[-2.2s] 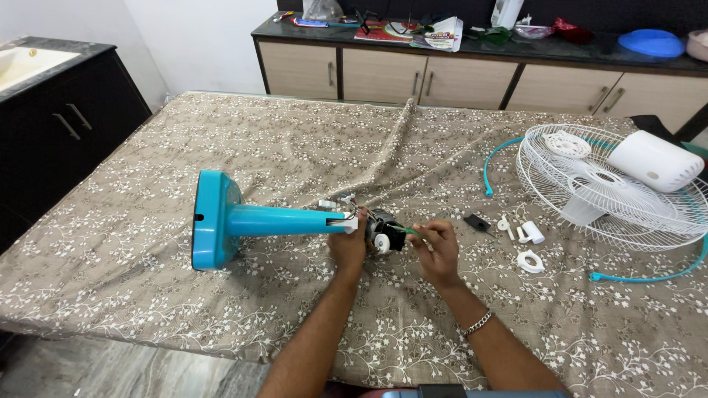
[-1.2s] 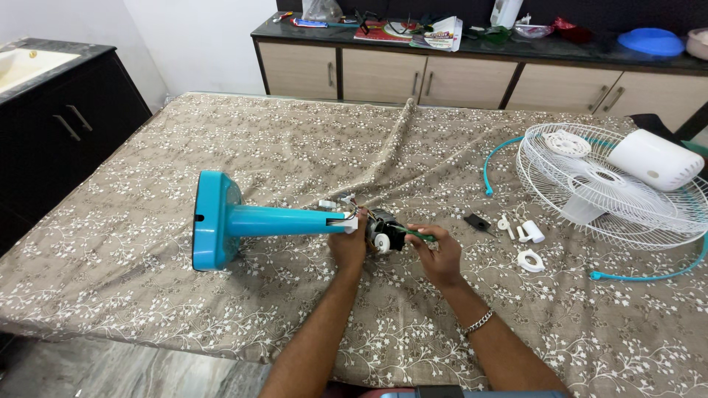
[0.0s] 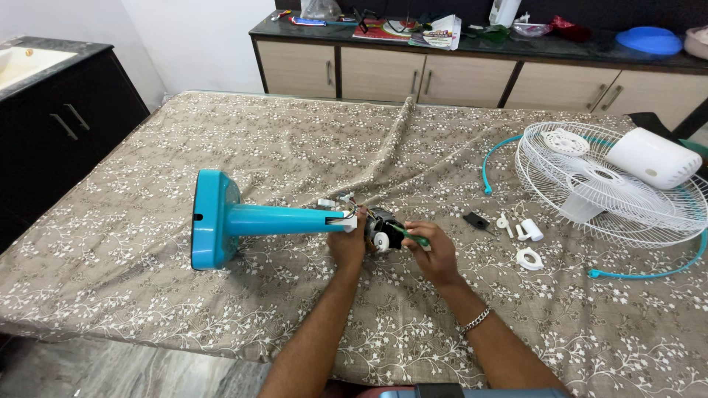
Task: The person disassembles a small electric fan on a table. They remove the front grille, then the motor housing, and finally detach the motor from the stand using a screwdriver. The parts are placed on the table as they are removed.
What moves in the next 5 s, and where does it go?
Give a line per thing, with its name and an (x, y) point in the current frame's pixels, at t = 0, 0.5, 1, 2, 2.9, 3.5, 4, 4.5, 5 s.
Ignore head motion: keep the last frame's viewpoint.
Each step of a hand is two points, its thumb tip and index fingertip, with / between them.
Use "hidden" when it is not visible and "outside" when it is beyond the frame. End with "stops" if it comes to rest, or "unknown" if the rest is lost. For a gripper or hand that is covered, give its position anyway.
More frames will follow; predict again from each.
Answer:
green-handled screwdriver: (412, 235) (411, 232) (412, 227) (411, 231) (406, 232) (414, 231) (428, 230) (397, 224) (395, 218)
right hand: (402, 242)/(412, 231) (405, 239)/(418, 228) (411, 234)/(418, 216) (411, 241)/(412, 226) (404, 245)/(411, 231) (411, 241)/(416, 225) (404, 229)/(414, 232) (385, 228)/(401, 230) (383, 229)/(397, 225)

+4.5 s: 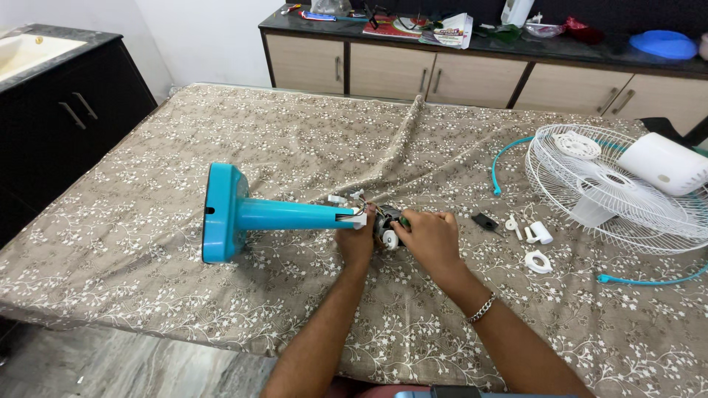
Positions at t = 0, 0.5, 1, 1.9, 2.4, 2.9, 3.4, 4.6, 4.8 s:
turquoise fan stand with motor: (280, 216) (281, 215) (282, 214) (280, 216) (281, 214) (280, 214) (282, 215) (312, 230) (310, 231)
green-handled screwdriver: (404, 221) (402, 215) (400, 210) (469, 204) (521, 235) (448, 223) (422, 226) (428, 203) (432, 210)
left hand: (373, 208)/(366, 215) (374, 207)/(366, 216) (374, 207)/(367, 215) (374, 209)/(366, 217) (374, 208)/(365, 215) (374, 207)/(366, 214) (374, 210)/(365, 214) (364, 218)/(362, 214) (361, 221)/(357, 217)
right hand: (393, 224)/(408, 227) (390, 225)/(404, 222) (393, 222)/(404, 218) (458, 221)/(473, 221) (507, 249)/(523, 244) (421, 252)/(436, 218) (405, 230)/(414, 234) (444, 193)/(432, 192) (445, 211)/(437, 205)

